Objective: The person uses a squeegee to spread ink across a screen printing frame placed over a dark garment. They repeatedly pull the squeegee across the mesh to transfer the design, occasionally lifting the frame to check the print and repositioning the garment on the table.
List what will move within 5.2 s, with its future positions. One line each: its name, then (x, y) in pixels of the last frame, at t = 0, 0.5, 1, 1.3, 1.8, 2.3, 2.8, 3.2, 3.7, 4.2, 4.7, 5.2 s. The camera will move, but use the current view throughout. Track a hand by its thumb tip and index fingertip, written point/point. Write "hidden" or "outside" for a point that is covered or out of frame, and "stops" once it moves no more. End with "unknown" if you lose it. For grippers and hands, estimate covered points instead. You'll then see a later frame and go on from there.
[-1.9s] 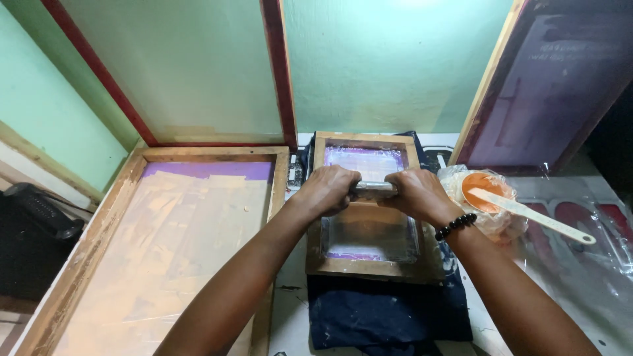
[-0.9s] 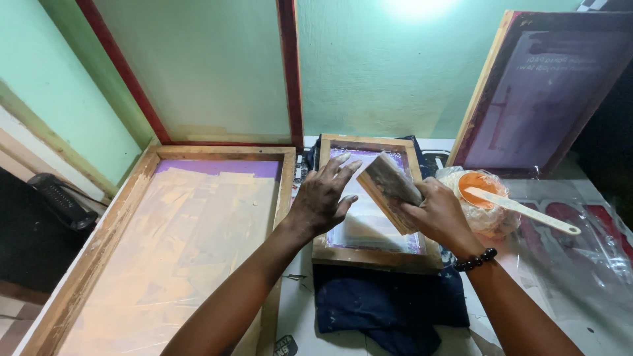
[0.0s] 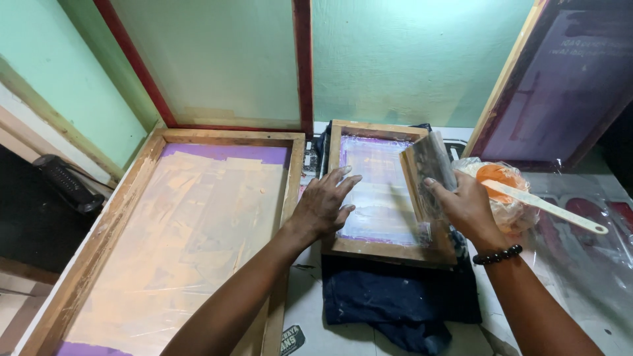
metal-handled squeegee: (428, 176) (385, 146) (385, 167) (386, 171) (379, 148) (386, 177) (391, 201) (409, 188) (445, 188) (438, 202) (434, 208) (439, 201)
left hand: (352, 208)/(358, 178) (369, 160)/(374, 143) (367, 181)/(367, 179) (364, 185)/(369, 173) (358, 158)/(362, 149) (359, 181)/(366, 175) (361, 201)/(370, 190) (383, 174)/(387, 145) (360, 209)/(362, 175) (361, 251)/(365, 214) (338, 265)/(311, 211) (340, 264)/(318, 245)
right hand: (427, 182)/(434, 185) (396, 163)/(392, 148) (393, 188)/(391, 178) (403, 191)/(401, 181) (387, 160)/(392, 151) (395, 188)/(404, 180) (399, 206)/(407, 199) (410, 197)/(412, 180) (431, 185)/(437, 191) (429, 205)/(438, 202) (444, 226)/(455, 212) (443, 246)/(452, 270)

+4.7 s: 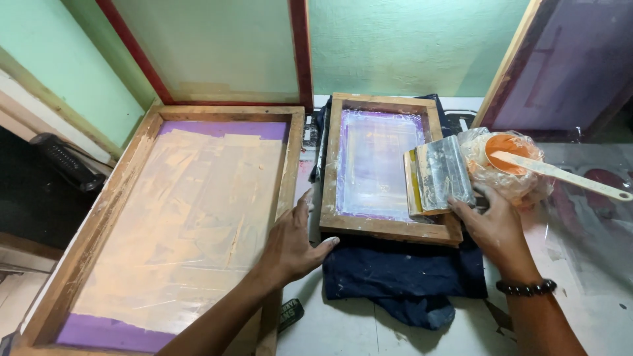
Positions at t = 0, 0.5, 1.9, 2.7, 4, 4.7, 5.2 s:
metal-handled squeegee: (438, 177) (446, 158) stops
small wooden screen printing frame: (387, 165) (389, 164) (389, 159) (392, 157) stops
left hand: (338, 241)/(311, 187) (342, 241)/(320, 222) (323, 241)/(313, 205) (361, 276)/(326, 260) (466, 273)/(459, 276) (488, 283)/(480, 288) (460, 319)/(442, 309)
right hand: (451, 200)/(463, 186) (450, 221)/(459, 246) (468, 218)/(466, 202) (472, 216)/(471, 200) (479, 206)/(476, 191) (479, 204)/(477, 190) (479, 210)/(475, 194)

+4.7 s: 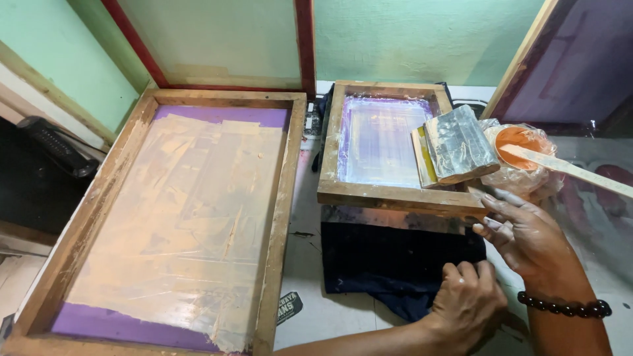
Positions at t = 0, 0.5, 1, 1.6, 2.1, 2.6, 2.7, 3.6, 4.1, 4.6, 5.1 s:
small wooden screen printing frame: (396, 143) (399, 145) (398, 143) (398, 142) (400, 139) (403, 137) (402, 137) (400, 132) (399, 133) (400, 130) (394, 152)
left hand: (491, 280)/(481, 285) (460, 317)/(442, 305) (419, 290)/(378, 258) (399, 282)/(357, 234) (392, 284)/(362, 226) (394, 286)/(362, 227) (392, 286)/(361, 228) (412, 291)/(391, 255) (499, 310)/(473, 246) (498, 301)/(471, 249) (464, 334)/(466, 320)
right hand: (486, 199)/(485, 184) (485, 206)/(481, 189) (485, 200)/(483, 185) (486, 201)/(483, 187) (493, 193)/(494, 180) (500, 185)/(499, 177) (498, 187)/(498, 179) (498, 179)/(496, 171) (498, 182)/(496, 174) (502, 176)/(496, 171) (476, 219)/(471, 206)

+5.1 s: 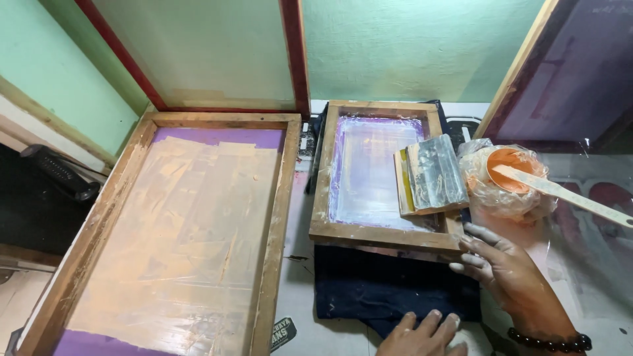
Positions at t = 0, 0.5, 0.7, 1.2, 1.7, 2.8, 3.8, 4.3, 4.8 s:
metal-handled squeegee: (431, 176) (431, 176) (418, 176) (381, 126) (419, 139) (408, 145) (487, 132) (492, 161) (485, 165)
left hand: outside/(459, 343) (369, 244)/(354, 245) (354, 186)/(343, 177) (352, 176)/(348, 159) (399, 239)/(414, 193) (368, 196)/(384, 165) (379, 176)/(383, 169) (322, 163)/(371, 142) (385, 158)/(385, 145)
right hand: (466, 241)/(462, 226) (460, 201)/(476, 188) (433, 191)/(460, 181) (436, 163)/(434, 161) (463, 156)/(464, 159) (450, 175)/(444, 174) (530, 194)/(506, 182) (540, 202)/(528, 192) (536, 206)/(523, 192)

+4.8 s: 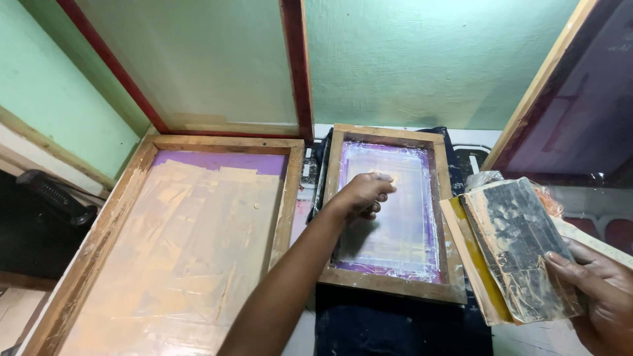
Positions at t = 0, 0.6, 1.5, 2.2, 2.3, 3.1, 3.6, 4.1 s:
metal-handled squeegee: (510, 252) (508, 259) (387, 162) (392, 172) (386, 171) (383, 173) (386, 196) (379, 201)
left hand: (390, 192)/(390, 177) (369, 205)/(361, 177) (340, 184)/(341, 162) (331, 182)/(330, 159) (331, 184)/(330, 161) (366, 175)/(369, 164) (357, 198)/(362, 191) (356, 210)/(359, 200)
right hand: (553, 256)/(538, 237) (553, 264)/(538, 240) (400, 177)/(407, 160) (410, 178)/(410, 166) (405, 177)/(404, 166) (398, 181)/(395, 163) (407, 200)/(406, 196) (403, 207)/(394, 196)

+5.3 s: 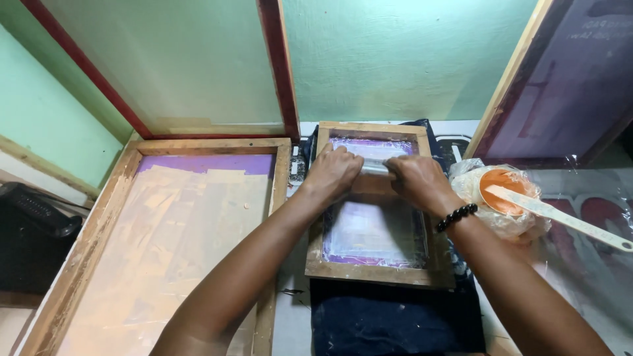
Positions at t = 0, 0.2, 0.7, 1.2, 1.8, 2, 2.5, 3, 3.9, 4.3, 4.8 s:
metal-handled squeegee: (375, 173) (372, 192) (365, 157) (372, 181) (374, 188) (375, 155) (373, 188) (372, 182) (374, 185) (370, 155) (377, 173)
left hand: (355, 171)/(355, 170) (347, 193)/(350, 194) (346, 154)/(348, 148) (348, 169)/(353, 168) (345, 184)/(348, 185) (351, 147)/(355, 149) (352, 186)/(353, 179) (353, 183)/(356, 179) (350, 185)/(348, 178) (352, 155)/(353, 151) (348, 172)/(354, 164)
right hand: (394, 185)/(391, 173) (392, 203)/(386, 192) (377, 165)/(383, 149) (389, 186)/(387, 173) (396, 196)/(394, 186) (393, 164)/(395, 151) (391, 198)/(397, 188) (388, 192)/(390, 184) (399, 193)/(401, 185) (381, 164)/(389, 155) (391, 182)/(398, 173)

